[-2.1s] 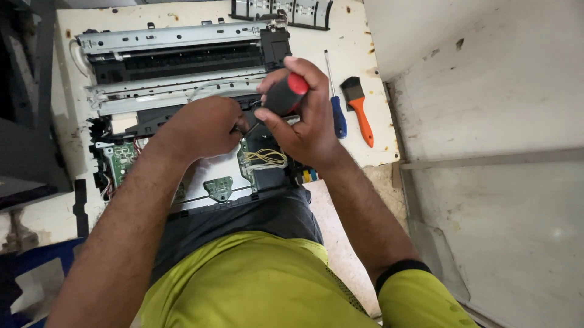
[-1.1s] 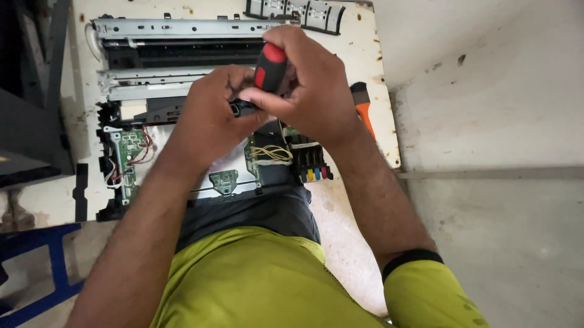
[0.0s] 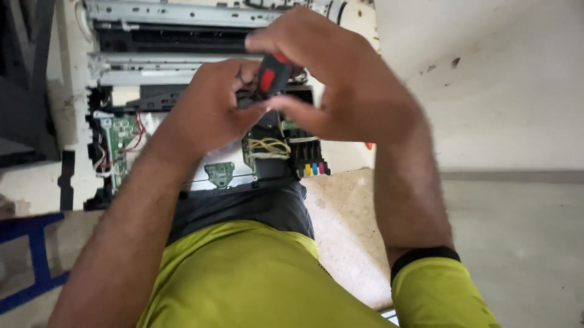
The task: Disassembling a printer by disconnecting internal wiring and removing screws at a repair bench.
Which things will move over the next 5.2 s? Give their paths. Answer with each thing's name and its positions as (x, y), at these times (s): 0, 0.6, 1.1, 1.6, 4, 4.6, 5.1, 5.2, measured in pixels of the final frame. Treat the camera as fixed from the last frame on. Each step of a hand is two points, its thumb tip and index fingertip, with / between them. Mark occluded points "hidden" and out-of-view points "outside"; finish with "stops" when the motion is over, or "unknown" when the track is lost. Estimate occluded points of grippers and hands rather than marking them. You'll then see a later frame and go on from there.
red and black screwdriver: (270, 78) (281, 69) (280, 79) (269, 72) (257, 81) (386, 109) (412, 165) (406, 160)
left hand: (279, 106)/(285, 85) (289, 119)/(274, 79) (289, 116)/(255, 94) (271, 102)/(261, 86) (257, 103)/(245, 105) (264, 113)/(265, 89) (257, 112)/(260, 124) (256, 117)/(266, 123)
right hand: (264, 101)/(256, 54) (254, 83)/(309, 73) (248, 86)/(291, 74) (262, 107)/(287, 65) (252, 104)/(240, 69) (361, 108)/(402, 81) (429, 164)/(450, 153) (425, 160)/(445, 149)

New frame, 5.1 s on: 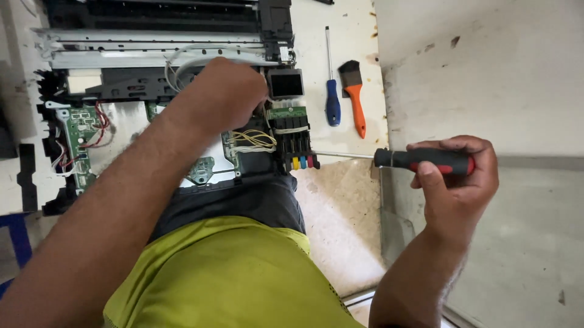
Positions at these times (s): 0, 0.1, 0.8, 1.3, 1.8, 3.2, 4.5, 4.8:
red and black screwdriver: (406, 160) (401, 156) (385, 154) (376, 151) (382, 145) (328, 157) (275, 146) (274, 144)
left hand: (237, 99)/(241, 113) (237, 104)/(248, 111) (238, 100)/(255, 112) (230, 105)/(244, 106) (226, 93)/(227, 92) (247, 166)/(241, 160) (221, 167)/(240, 169) (222, 164)/(237, 169)
right hand: (425, 160)/(448, 148) (421, 156)/(443, 144) (403, 154)/(427, 143) (395, 154)/(417, 142) (402, 147)/(427, 136) (340, 162)/(372, 137) (273, 159)/(283, 117) (270, 155)/(281, 116)

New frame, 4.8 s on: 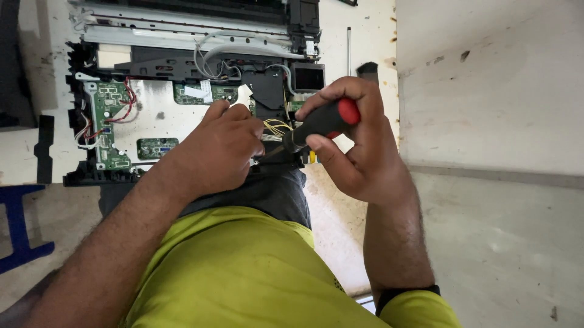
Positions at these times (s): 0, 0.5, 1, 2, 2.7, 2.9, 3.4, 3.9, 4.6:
red and black screwdriver: (315, 126) (298, 135) (295, 149) (288, 161) (292, 148) (295, 155) (294, 153) (292, 161) (291, 162)
left hand: (244, 150)/(258, 156) (244, 149)/(261, 155) (283, 170)/(295, 136) (282, 174)/(298, 151) (291, 170)/(298, 140) (291, 179)/(307, 141) (284, 178)/(297, 143) (278, 182)/(288, 152) (264, 171)/(284, 138)
right hand: (310, 137)/(325, 99) (285, 155)/(301, 108) (275, 165)/(304, 115) (290, 181)/(294, 154) (285, 180)/(307, 143) (273, 174)/(329, 157) (269, 179)/(325, 154) (264, 183)/(321, 172) (269, 177)/(296, 160)

